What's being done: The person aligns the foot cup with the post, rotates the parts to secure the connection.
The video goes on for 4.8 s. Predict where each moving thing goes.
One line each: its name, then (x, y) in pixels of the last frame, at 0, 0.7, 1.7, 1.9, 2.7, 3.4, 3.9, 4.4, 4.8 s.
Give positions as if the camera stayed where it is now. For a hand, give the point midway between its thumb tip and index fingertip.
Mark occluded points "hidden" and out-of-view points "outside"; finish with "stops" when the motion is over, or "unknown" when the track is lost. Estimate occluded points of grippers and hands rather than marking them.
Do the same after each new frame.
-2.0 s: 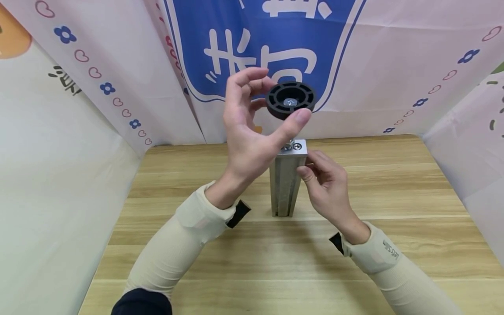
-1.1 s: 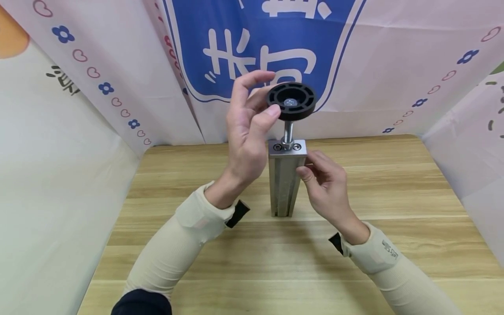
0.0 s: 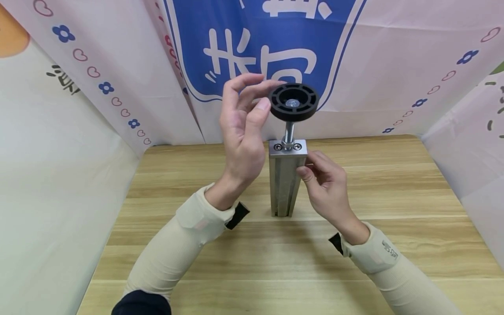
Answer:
left hand: (258, 91) (279, 96) (260, 91) (258, 90) (277, 93) (269, 94) (260, 90) (256, 89) (262, 90)

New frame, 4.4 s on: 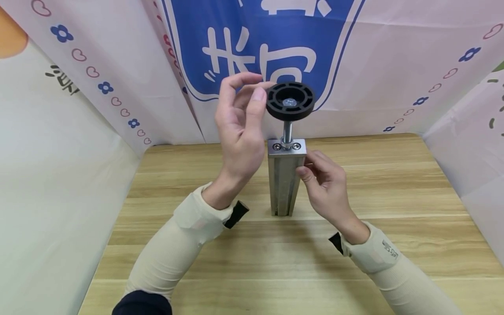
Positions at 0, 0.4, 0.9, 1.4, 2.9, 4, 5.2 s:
left hand: (254, 88) (260, 89) (277, 96) (267, 94) (267, 97) (255, 92) (267, 97)

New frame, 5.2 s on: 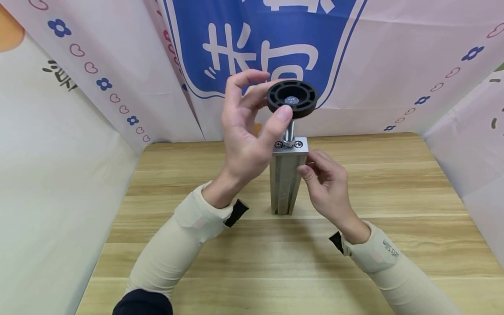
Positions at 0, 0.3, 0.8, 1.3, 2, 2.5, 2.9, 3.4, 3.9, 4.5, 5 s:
left hand: (270, 95) (268, 93) (259, 89) (280, 91) (271, 91) (261, 89) (257, 89) (278, 93) (276, 94) (264, 92) (258, 87)

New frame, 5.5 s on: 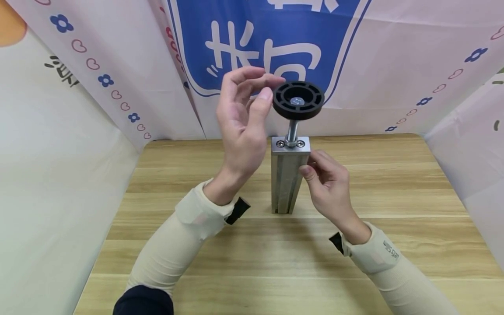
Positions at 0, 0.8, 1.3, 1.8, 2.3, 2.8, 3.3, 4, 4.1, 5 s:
left hand: (259, 83) (278, 91) (255, 79) (251, 75) (254, 78) (284, 89) (269, 88) (258, 81) (257, 81) (277, 95)

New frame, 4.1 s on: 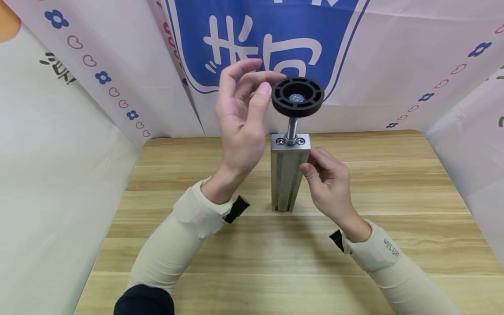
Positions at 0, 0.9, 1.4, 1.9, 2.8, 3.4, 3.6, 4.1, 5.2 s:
left hand: (256, 77) (276, 91) (262, 88) (259, 87) (284, 92) (268, 90) (265, 89) stops

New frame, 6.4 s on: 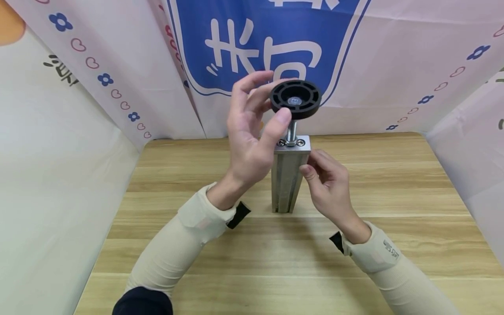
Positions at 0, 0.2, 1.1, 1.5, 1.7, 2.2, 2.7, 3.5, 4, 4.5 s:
left hand: (271, 94) (270, 91) (259, 87) (282, 95) (282, 95) (266, 90) (258, 87) (281, 94) (276, 97) (269, 95)

